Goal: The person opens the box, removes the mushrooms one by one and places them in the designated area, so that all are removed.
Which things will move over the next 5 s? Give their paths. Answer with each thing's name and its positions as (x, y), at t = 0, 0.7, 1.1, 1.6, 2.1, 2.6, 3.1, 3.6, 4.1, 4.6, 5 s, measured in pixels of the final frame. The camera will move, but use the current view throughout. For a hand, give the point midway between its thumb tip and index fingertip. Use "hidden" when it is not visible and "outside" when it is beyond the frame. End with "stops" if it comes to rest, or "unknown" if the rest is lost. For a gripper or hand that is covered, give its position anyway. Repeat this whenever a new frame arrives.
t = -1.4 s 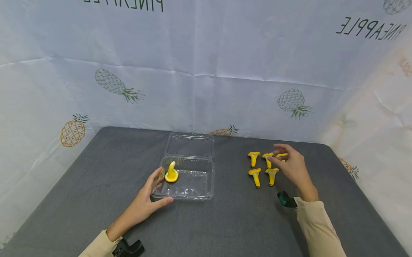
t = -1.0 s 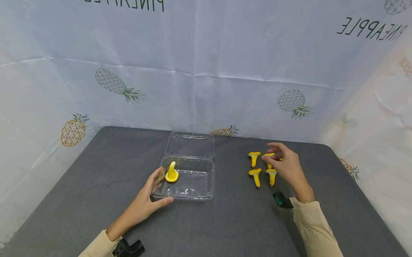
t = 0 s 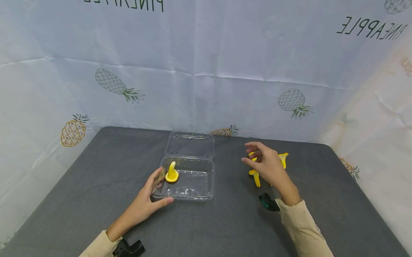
right hand: (245, 154) (222, 160) (210, 163) (197, 171) (187, 176) (180, 180) (173, 177) (170, 174) (177, 177) (174, 186) (170, 184)

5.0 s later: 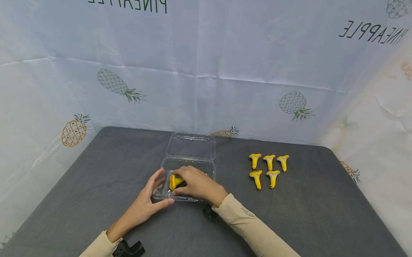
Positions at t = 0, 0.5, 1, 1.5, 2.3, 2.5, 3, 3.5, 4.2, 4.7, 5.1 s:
yellow chanterelle mushroom: (176, 182) (176, 183) (179, 181) (182, 180) (189, 179) (191, 179) (198, 178) (207, 178) (221, 182) (230, 184) (240, 182)
right hand: (170, 185) (172, 186) (175, 184) (176, 184) (183, 183) (185, 182) (192, 181) (202, 181) (217, 185) (227, 186) (237, 184)

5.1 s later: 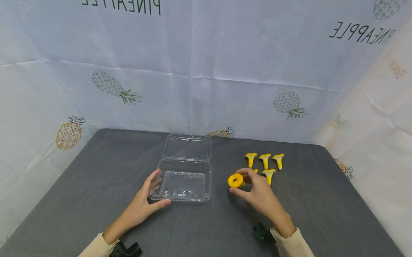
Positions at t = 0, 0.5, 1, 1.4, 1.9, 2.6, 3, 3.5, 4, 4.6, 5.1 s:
yellow chanterelle mushroom: (236, 181) (250, 175) (259, 174) (267, 171) (275, 170) (283, 169) (286, 172) (287, 175) (286, 178) (284, 179) (282, 177)
right hand: (233, 183) (248, 178) (258, 175) (265, 172) (272, 170) (281, 170) (284, 171) (285, 175) (285, 178) (289, 178) (288, 177)

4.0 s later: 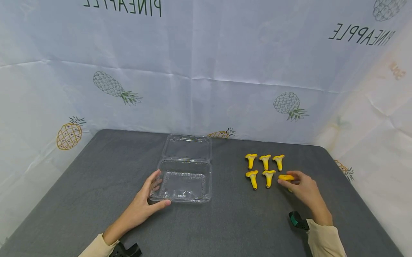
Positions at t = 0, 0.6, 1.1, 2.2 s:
left hand: (163, 186) (163, 186) (163, 186) (157, 180)

